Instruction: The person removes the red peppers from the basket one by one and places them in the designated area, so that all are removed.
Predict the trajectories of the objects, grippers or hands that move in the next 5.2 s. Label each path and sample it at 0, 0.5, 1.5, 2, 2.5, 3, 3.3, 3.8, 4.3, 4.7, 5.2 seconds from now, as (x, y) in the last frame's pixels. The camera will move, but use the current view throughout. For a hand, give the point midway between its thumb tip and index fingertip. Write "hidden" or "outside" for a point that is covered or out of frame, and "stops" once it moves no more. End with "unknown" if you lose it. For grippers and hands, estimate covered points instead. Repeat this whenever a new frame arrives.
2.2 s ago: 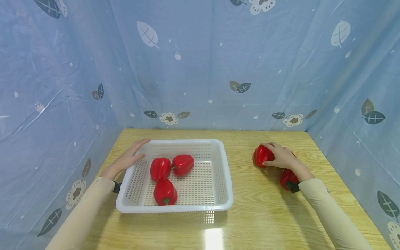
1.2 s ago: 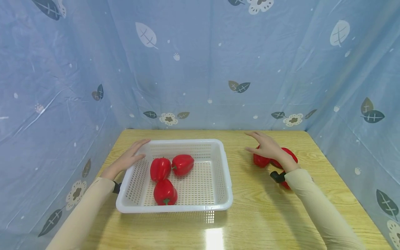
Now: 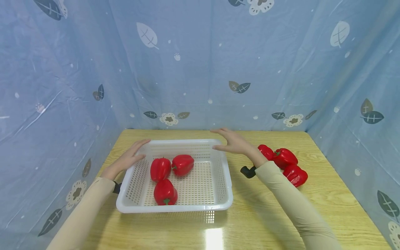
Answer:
red bell pepper: (183, 165) (183, 165) (183, 165) (183, 165) (182, 166) (183, 166) (184, 167) (185, 163) (190, 157) (198, 153) (210, 147)
right hand: (213, 140) (201, 145) (183, 157) (181, 164) (180, 165) (181, 166) (181, 167) (184, 162) (190, 156) (198, 151) (210, 146)

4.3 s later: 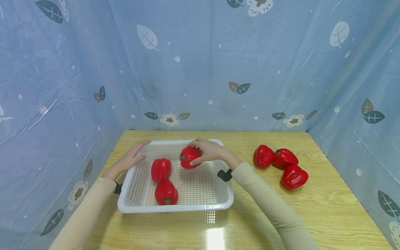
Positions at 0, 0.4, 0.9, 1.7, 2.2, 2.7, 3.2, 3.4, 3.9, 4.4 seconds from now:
red bell pepper: (191, 157) (198, 153) (210, 148) (229, 148) (237, 153) (246, 161) (256, 168) (260, 170) (266, 174) (268, 174)
right hand: (190, 156) (198, 151) (210, 146) (231, 146) (241, 152) (250, 160) (260, 168) (264, 170) (269, 174) (270, 174)

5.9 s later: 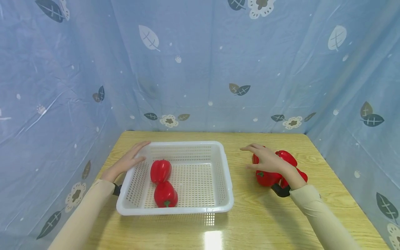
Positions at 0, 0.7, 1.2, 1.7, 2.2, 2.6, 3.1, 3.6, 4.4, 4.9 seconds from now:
right hand: (245, 159) (223, 156) (208, 157) (191, 159) (176, 161) (167, 162) (160, 162) (157, 167) (157, 169) (159, 166)

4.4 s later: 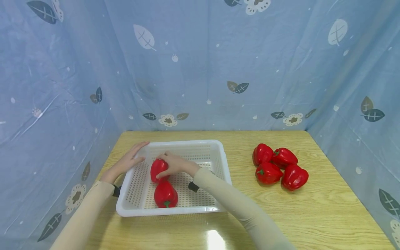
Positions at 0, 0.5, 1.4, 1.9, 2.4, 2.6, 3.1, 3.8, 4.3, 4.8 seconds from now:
red bell pepper: (160, 170) (162, 167) (169, 164) (180, 157) (188, 150) (193, 147) (204, 143) (222, 139) (234, 141) (239, 144)
right hand: (156, 169) (158, 166) (166, 162) (177, 156) (187, 148) (191, 145) (202, 141) (222, 137) (234, 139) (239, 142)

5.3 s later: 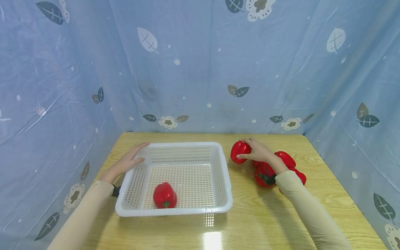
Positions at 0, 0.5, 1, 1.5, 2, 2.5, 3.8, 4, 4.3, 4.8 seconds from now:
right hand: (240, 149) (239, 153) (241, 153) (240, 146) (228, 142) (212, 143) (172, 169) (169, 173) (164, 181) (160, 190)

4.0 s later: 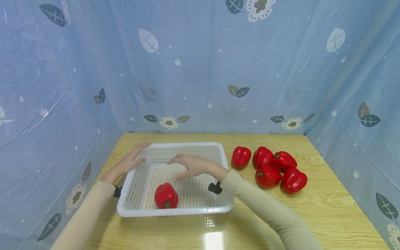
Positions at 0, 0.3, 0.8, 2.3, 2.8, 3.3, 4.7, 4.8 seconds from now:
red bell pepper: (166, 196) (166, 196) (166, 196) (167, 196) (170, 189) (175, 180) (206, 161) (209, 161)
right hand: (170, 173) (166, 181) (161, 189) (160, 197) (163, 190) (168, 180) (202, 161) (205, 161)

